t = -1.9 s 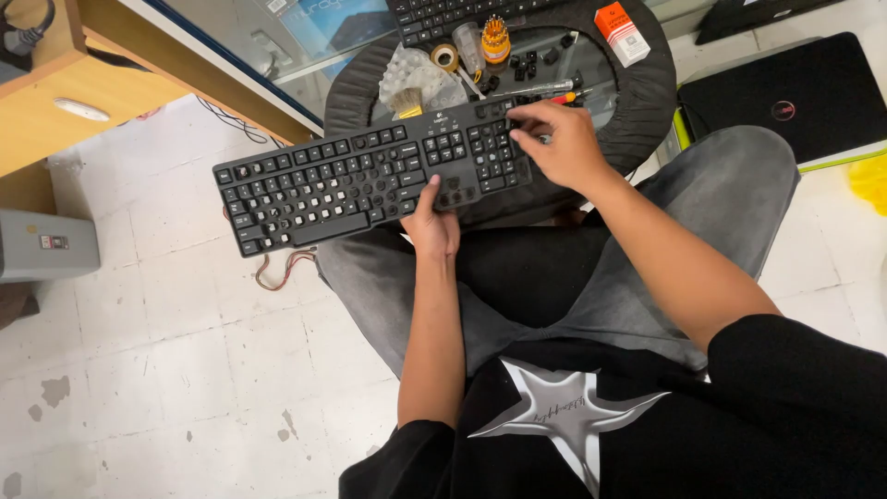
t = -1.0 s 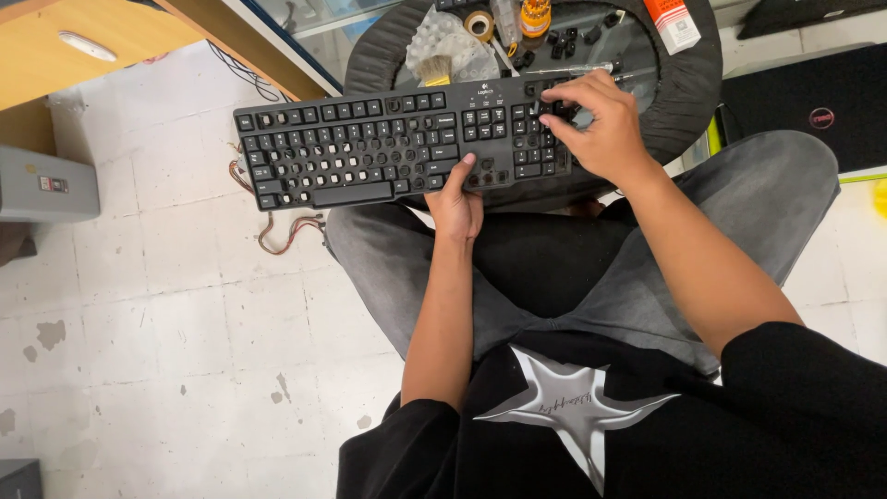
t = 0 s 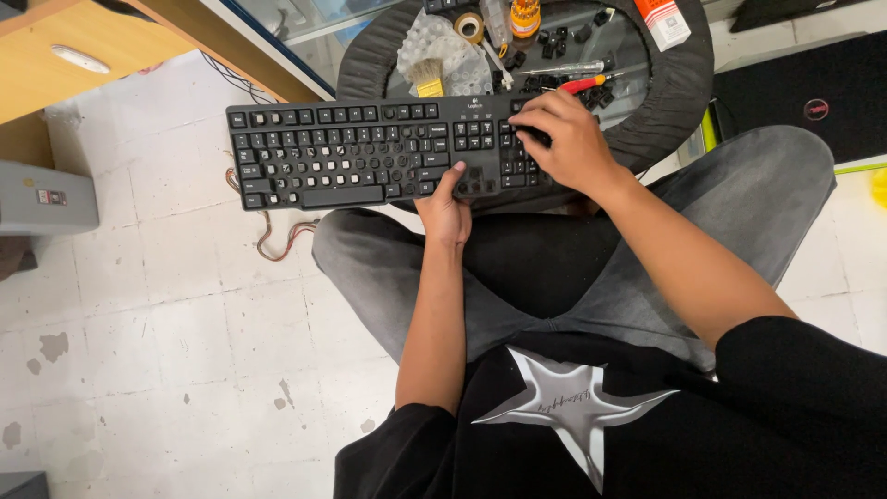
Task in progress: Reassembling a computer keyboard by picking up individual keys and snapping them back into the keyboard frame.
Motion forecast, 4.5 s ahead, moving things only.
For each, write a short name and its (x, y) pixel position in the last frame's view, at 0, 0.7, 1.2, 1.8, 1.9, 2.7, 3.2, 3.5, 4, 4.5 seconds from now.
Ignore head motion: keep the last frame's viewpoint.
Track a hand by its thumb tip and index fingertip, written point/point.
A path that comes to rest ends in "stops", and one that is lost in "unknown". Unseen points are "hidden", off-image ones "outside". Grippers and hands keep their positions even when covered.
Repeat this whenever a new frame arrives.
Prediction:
black Logitech keyboard with missing keys: (389, 150) (375, 169) (339, 207) (346, 207) (348, 205) (366, 193) (383, 174) (389, 167) (374, 179) (379, 177)
black keycap: hidden hidden hidden hidden hidden (511, 94) (535, 78) (539, 81) (537, 80) (536, 64)
left hand: (461, 165)/(432, 148) (447, 181)/(419, 168) (402, 202)/(386, 208) (408, 200)/(389, 199) (409, 198)/(390, 197) (424, 190)/(405, 188) (437, 179)/(430, 190) (443, 174)/(436, 180) (427, 181)/(420, 191) (434, 184)/(421, 194)
right hand: (517, 132)/(511, 119) (509, 146)/(504, 131) (506, 87)/(517, 91) (491, 95)/(492, 81) (494, 95)/(493, 83) (505, 106)/(504, 90) (536, 69)/(542, 74) (542, 71)/(541, 80) (541, 73)/(538, 71) (538, 62)/(535, 65)

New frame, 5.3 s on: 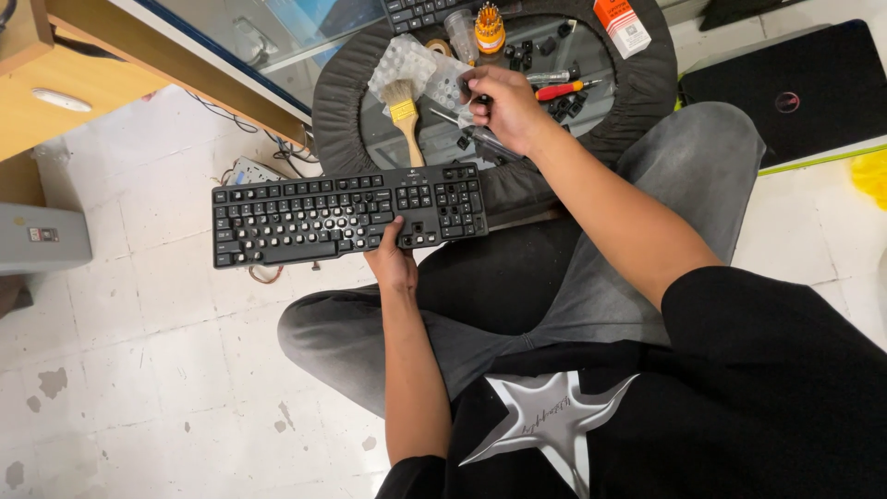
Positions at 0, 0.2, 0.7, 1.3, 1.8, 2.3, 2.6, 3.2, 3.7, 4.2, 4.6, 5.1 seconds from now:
black Logitech keyboard with missing keys: (349, 215) (356, 206) (373, 184) (384, 177) (378, 180) (371, 185) (376, 188) (381, 189) (389, 190) (383, 195) (380, 195) (405, 182)
black keycap: (467, 83) (474, 80) (490, 90) (515, 128) (495, 147) (459, 170) (429, 194) (400, 229) (402, 222) (398, 227) (410, 226) (413, 231)
left hand: (400, 218)/(386, 217) (408, 213)/(389, 204) (423, 196)/(405, 192) (434, 191)/(414, 187) (429, 190)/(405, 190) (370, 213)/(405, 181) (424, 214)/(424, 207) (457, 226)/(449, 212) (459, 218)/(451, 202) (447, 226)/(444, 208) (443, 230)/(441, 207) (453, 225)/(451, 197)
right hand: (469, 88)/(464, 85) (476, 84)/(472, 79) (482, 104)/(486, 83) (511, 139)/(519, 114) (493, 160)/(496, 135) (457, 179)/(458, 158) (430, 202)/(424, 182) (400, 234)/(397, 225) (402, 224)/(400, 221) (405, 225)/(398, 225) (417, 229)/(413, 229) (423, 231)/(411, 229)

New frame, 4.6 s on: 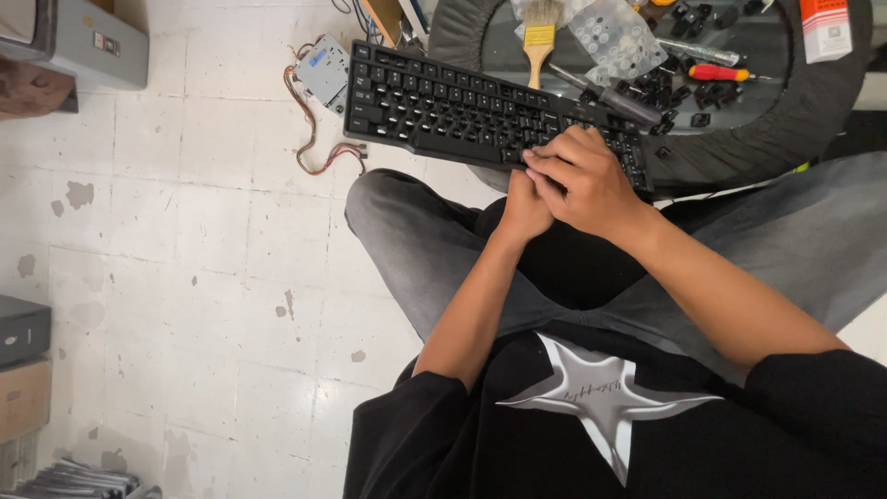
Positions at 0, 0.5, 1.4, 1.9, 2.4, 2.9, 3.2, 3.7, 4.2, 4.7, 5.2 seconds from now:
black Logitech keyboard with missing keys: (499, 118) (545, 111) (560, 109) (585, 123) (593, 94) (594, 110) (596, 111) (578, 109) (574, 116) (553, 121) (550, 122)
black keycap: (527, 161) (539, 166) (551, 161) hidden hidden hidden hidden hidden hidden hidden hidden
left hand: (549, 179)/(556, 154) (566, 176)/(577, 146) (538, 149)/(555, 136) (562, 159)/(573, 131) (559, 138)/(558, 124) (526, 127)/(553, 121) (539, 131)/(554, 128) (532, 122)/(539, 111) (524, 118)/(530, 116) (500, 122)/(516, 124) (498, 124)/(514, 126)
right hand: (532, 167)/(528, 165) (550, 169)/(538, 162) (557, 156)/(551, 157) (616, 102)/(645, 81) (635, 89)/(624, 103) (634, 81)/(624, 106) (634, 84)/(622, 101) (608, 93)/(603, 110) (600, 96)/(600, 110) (583, 112)/(589, 120) (577, 112)/(586, 120)

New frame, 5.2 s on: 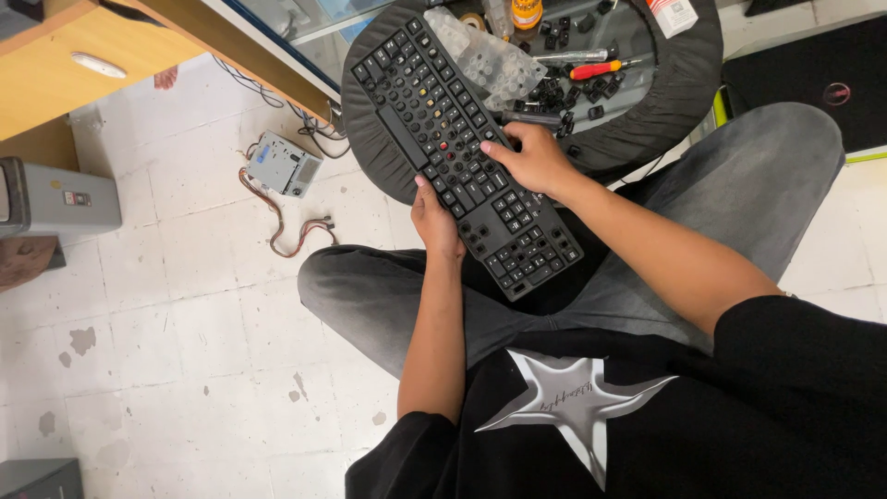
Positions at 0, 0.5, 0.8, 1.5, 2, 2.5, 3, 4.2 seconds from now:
black Logitech keyboard with missing keys: (463, 158) (458, 160) (451, 157) (441, 143) (446, 140) (437, 174) (473, 171) (505, 146)
left hand: (418, 174)/(437, 169) (422, 191)/(418, 181) (435, 201)/(412, 179) (460, 207)/(428, 179) (466, 203)/(443, 181) (434, 220)/(420, 195) (448, 185)/(451, 188) (491, 174)/(438, 162)
right hand: (481, 144)/(494, 147) (475, 141)/(484, 137) (469, 143)/(483, 128) (450, 204)/(448, 185) (447, 203)/(456, 190) (464, 166)/(466, 151) (501, 142)/(499, 133) (529, 115)/(524, 106)

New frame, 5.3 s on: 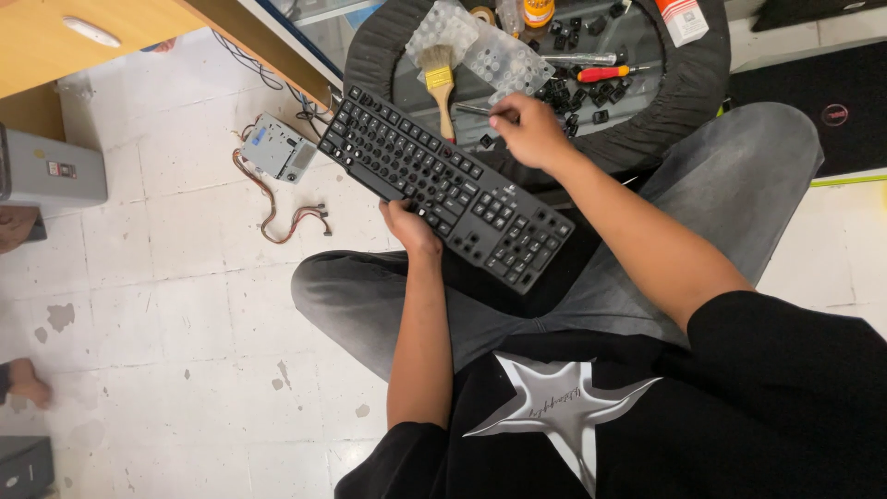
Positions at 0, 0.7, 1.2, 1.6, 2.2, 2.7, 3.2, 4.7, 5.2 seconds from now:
black Logitech keyboard with missing keys: (445, 190) (461, 184) (477, 172) (484, 152) (476, 155) (472, 161) (448, 175) (424, 193) (437, 182)
black keycap: hidden (570, 55) (587, 64) (574, 126) (562, 135) (540, 138) (516, 147) hidden hidden
left hand: (402, 206)/(390, 197) (411, 192)/(414, 195) (428, 176)/(411, 171) (450, 147)/(410, 165) (443, 148)/(405, 165) (441, 147)/(401, 174) (411, 171)/(380, 195) (379, 199)/(379, 196) (391, 186)/(380, 198)
right hand: (491, 122)/(491, 113) (566, 57)/(569, 48) (584, 69)/(585, 57) (576, 130)/(575, 118) (566, 137)/(562, 125) (550, 143)/(544, 132) (520, 150)/(515, 140) (522, 108)/(511, 104) (570, 82)/(573, 72)

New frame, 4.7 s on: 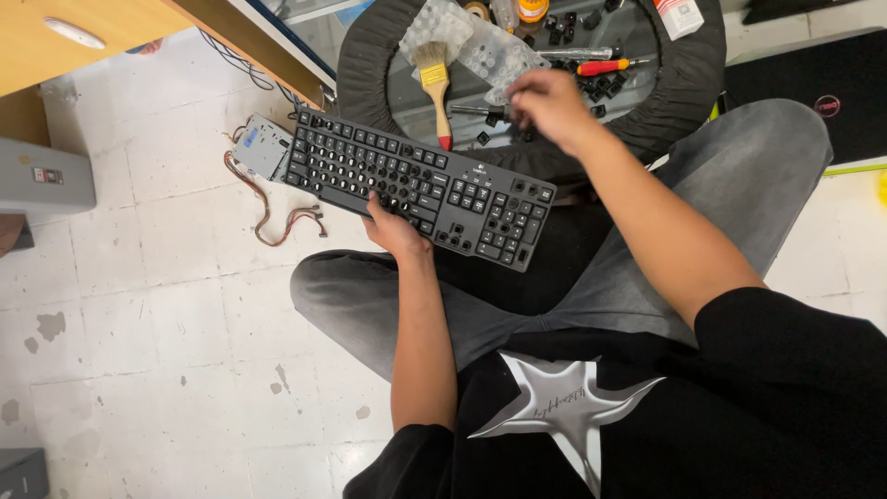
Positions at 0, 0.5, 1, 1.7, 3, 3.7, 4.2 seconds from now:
black Logitech keyboard with missing keys: (420, 189) (433, 178) (413, 194) (408, 201) (403, 201) (415, 188) (426, 195)
translucent rubber dome sheet: (499, 58) (499, 58) (499, 58) (489, 60) (476, 73) stops
left hand: (374, 196)/(374, 192) (387, 182)/(375, 195) (369, 203)/(361, 215) (364, 209)/(354, 230) (362, 211)/(355, 226) (371, 196)/(363, 212) (385, 195)/(370, 217)
right hand: (518, 101)/(507, 97) (565, 75)/(568, 64) (480, 118)/(481, 106) (505, 83)/(515, 53) (520, 57)/(510, 46) (537, 73)/(536, 58) (514, 54)/(508, 44)

